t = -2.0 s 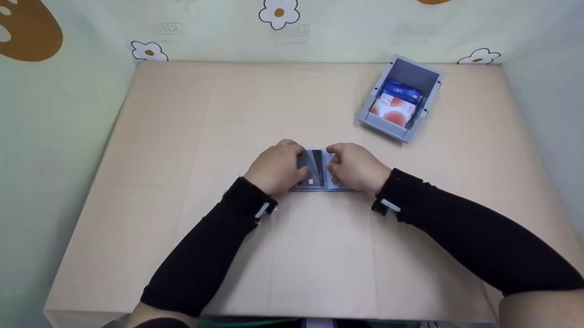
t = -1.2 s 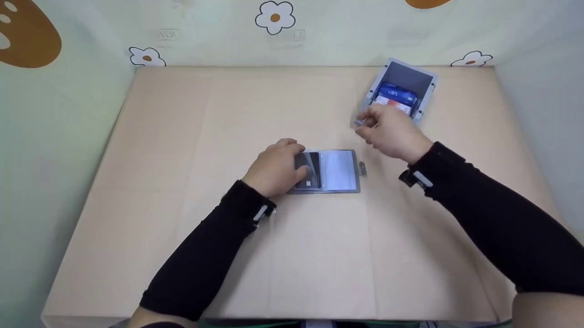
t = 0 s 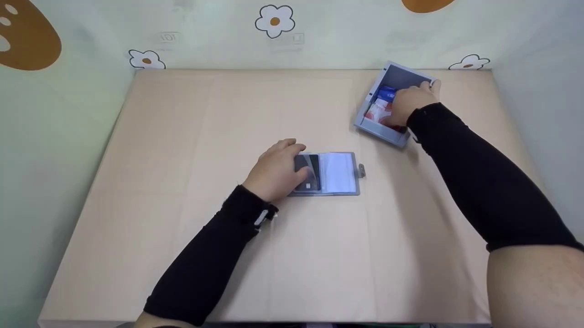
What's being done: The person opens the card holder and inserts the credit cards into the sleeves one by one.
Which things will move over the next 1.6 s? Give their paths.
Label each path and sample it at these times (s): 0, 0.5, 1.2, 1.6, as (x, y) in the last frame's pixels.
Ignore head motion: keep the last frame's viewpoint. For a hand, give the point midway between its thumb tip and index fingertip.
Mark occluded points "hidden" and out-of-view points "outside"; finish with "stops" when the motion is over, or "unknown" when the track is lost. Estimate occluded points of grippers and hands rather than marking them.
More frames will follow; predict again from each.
white card with red circles: (381, 112) (379, 112) (384, 111) (392, 98)
right hand: (388, 121) (387, 123) (396, 107) (396, 88)

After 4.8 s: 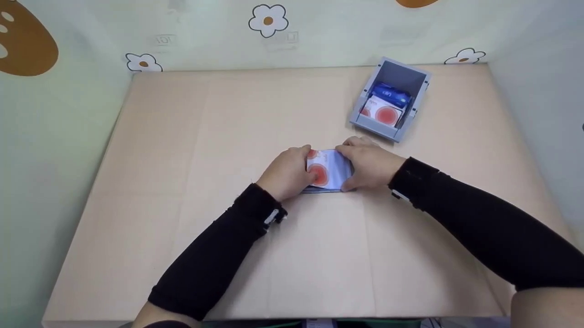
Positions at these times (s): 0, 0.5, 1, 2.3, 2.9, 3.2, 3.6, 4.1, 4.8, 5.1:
white card with red circles: (318, 169) (323, 169) (327, 169) (332, 169) (332, 169) (332, 169) (331, 170) (332, 170) (327, 165) (315, 167)
left hand: (311, 165) (314, 171) (318, 171) (323, 173) (322, 174) (321, 173) (320, 173) (322, 175) (329, 173) (312, 164)
right hand: (335, 171) (335, 171) (335, 171) (334, 173) (329, 172) (329, 169) (330, 170) (330, 164) (331, 156) (321, 165)

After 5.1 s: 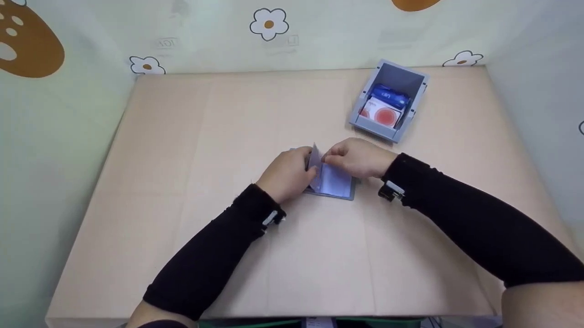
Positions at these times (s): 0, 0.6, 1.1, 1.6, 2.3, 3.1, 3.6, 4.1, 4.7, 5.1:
white card with red circles: (381, 114) (381, 114) (371, 110) (369, 108) (369, 108) (377, 107) (383, 99) (357, 132) (339, 167) (334, 170)
left hand: (312, 165) (301, 165) (299, 172) (304, 174) stops
right hand: (321, 165) (326, 177) (371, 114) (378, 113) (378, 108) (381, 102) (387, 93) (357, 121) (338, 162) (336, 166)

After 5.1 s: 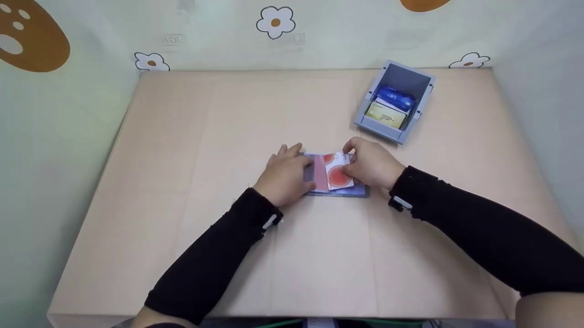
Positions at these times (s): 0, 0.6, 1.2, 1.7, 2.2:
white card with red circles: (339, 170) (340, 168) (334, 172) (327, 172) (319, 172)
right hand: (340, 166) (342, 163) (339, 163) (333, 166) (325, 177)

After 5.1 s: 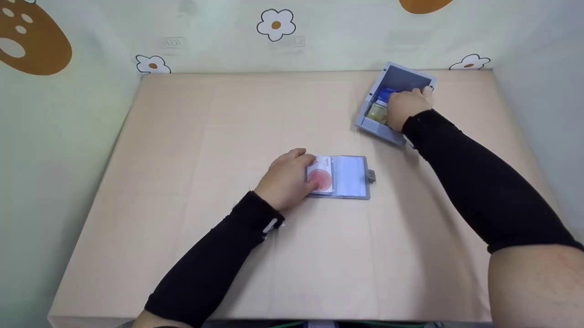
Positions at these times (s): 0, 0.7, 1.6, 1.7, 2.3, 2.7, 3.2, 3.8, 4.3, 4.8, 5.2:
yellow credit card: (379, 113) (378, 112) (379, 112) (379, 111) (393, 95) (350, 128) (329, 153) (324, 170) (326, 173) (330, 173) (334, 174)
right hand: (391, 115) (392, 111) (392, 111) (392, 109) (397, 98) (356, 131) (338, 159) (350, 177) stops

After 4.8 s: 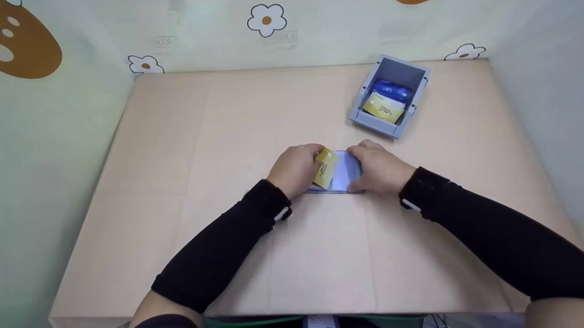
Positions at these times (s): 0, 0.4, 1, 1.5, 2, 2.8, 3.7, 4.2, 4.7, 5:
yellow credit card: (325, 169) (329, 169) (336, 169) (339, 168) (341, 169) (342, 169) (341, 171) (342, 170) (336, 167) (325, 170)
left hand: (319, 159) (323, 162) (328, 166) (330, 167) (332, 172) (333, 162) (332, 160) (325, 159) (313, 165) (308, 161)
right hand: (344, 173) (343, 172) (343, 171) (341, 172) (339, 171) (342, 173) (346, 156) (347, 159) (337, 151) (332, 158)

